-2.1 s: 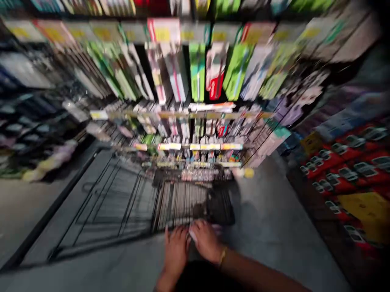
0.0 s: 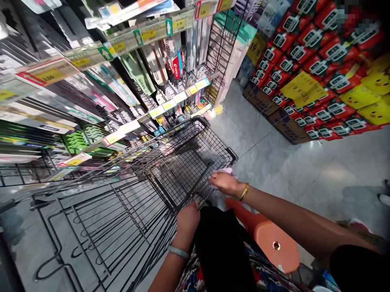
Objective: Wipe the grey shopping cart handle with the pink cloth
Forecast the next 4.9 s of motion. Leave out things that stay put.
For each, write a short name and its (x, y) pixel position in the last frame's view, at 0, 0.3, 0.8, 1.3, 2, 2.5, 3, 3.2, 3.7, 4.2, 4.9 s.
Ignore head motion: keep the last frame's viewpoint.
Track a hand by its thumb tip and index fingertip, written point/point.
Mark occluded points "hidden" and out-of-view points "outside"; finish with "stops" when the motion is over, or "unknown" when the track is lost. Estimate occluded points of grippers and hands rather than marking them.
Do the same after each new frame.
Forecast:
pink cloth: (224, 174) (222, 178) (217, 186) (217, 183) (214, 186) (207, 193) (199, 193) (207, 189) (207, 190) (208, 191) (233, 178)
grey wire shopping cart: (149, 199) (143, 204) (139, 205) (137, 203) (140, 199) (145, 196) (145, 201) (147, 200) (160, 190) (170, 193) (189, 237)
left hand: (199, 206)/(197, 210) (196, 210)/(194, 211) (190, 214)/(190, 213) (189, 212)/(191, 211) (194, 209)/(195, 209) stops
right hand: (212, 184)/(211, 186) (208, 191)/(208, 193) (208, 196)/(203, 194) (206, 192)/(202, 193) (208, 194)/(205, 194) (207, 200)/(203, 197) (193, 187)/(194, 184) (200, 184)/(200, 179) unknown

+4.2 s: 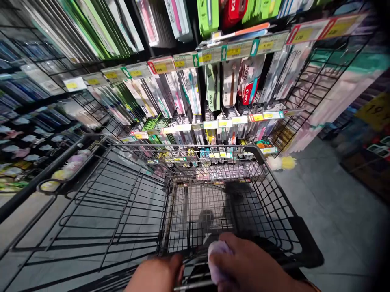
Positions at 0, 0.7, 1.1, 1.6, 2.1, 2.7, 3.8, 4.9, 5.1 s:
pink cloth: (218, 261) (292, 287) outside outside outside outside outside (215, 251) (209, 252)
grey wire shopping cart: (168, 207) outside outside outside outside outside outside outside outside
right hand: (218, 289)/(212, 270) outside/(271, 283) outside outside outside outside outside (213, 245)/(211, 230) (210, 241)/(208, 225)

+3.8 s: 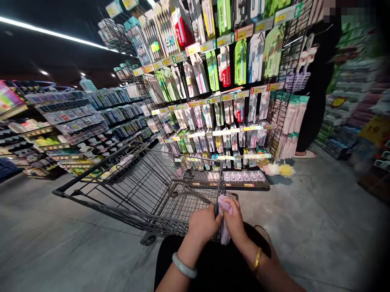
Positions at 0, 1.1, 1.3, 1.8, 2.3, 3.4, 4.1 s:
pink cloth: (225, 215) (210, 187) (207, 187) (205, 182) (206, 195) (209, 222) (206, 209)
grey wire shopping cart: (163, 191) (151, 191) (149, 195) (148, 188) (148, 190) (146, 191) (149, 186)
left hand: (222, 213)/(214, 207) (203, 210)/(199, 206) (201, 211)/(196, 209) (200, 207)/(196, 206) (199, 206)/(195, 206) (199, 202)/(196, 201) (200, 198)/(197, 198)
right hand: (224, 202)/(223, 196) (209, 183)/(209, 178) (208, 181)/(208, 175) (207, 183)/(205, 177) (206, 199)/(206, 194) (205, 203)/(206, 208) (204, 193)/(205, 193)

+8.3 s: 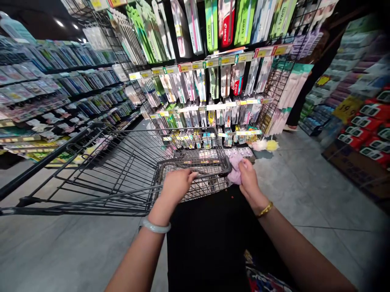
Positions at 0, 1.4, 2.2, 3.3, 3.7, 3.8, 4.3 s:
pink cloth: (236, 168) (225, 158) (225, 159) (185, 177) (193, 169) (197, 170) (201, 180)
grey wire shopping cart: (149, 169) (154, 176) (169, 169) (181, 163) (184, 156) (188, 156) (192, 154)
left hand: (198, 174)/(191, 179) (160, 178)/(154, 190) (184, 171)/(180, 179) (178, 177)/(175, 184) (184, 172)/(180, 182) (185, 169)/(182, 181) (190, 166)/(187, 177)
right hand: (237, 164)/(236, 162) (230, 159)/(228, 154) (224, 163)/(221, 158) (186, 189)/(184, 184) (193, 184)/(189, 185) (196, 185)/(192, 187) (198, 190)/(195, 191)

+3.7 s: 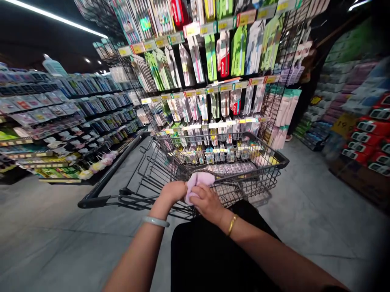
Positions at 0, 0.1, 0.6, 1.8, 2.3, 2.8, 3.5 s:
pink cloth: (197, 184) (202, 186) (205, 196) (223, 188) (250, 183) (250, 189) (251, 196)
grey wire shopping cart: (189, 172) (192, 171) (196, 170) (196, 169) (193, 168) (194, 166) (193, 170)
left hand: (188, 188)/(185, 198) (190, 185)/(187, 197) (194, 182)/(192, 193) (200, 176)/(194, 185) (245, 172)/(230, 182) (244, 174)/(229, 187) (240, 175)/(224, 189)
right hand: (198, 200)/(193, 201) (201, 202)/(197, 203) (202, 207)/(200, 208) (228, 196)/(221, 196) (253, 178)/(254, 175) unknown

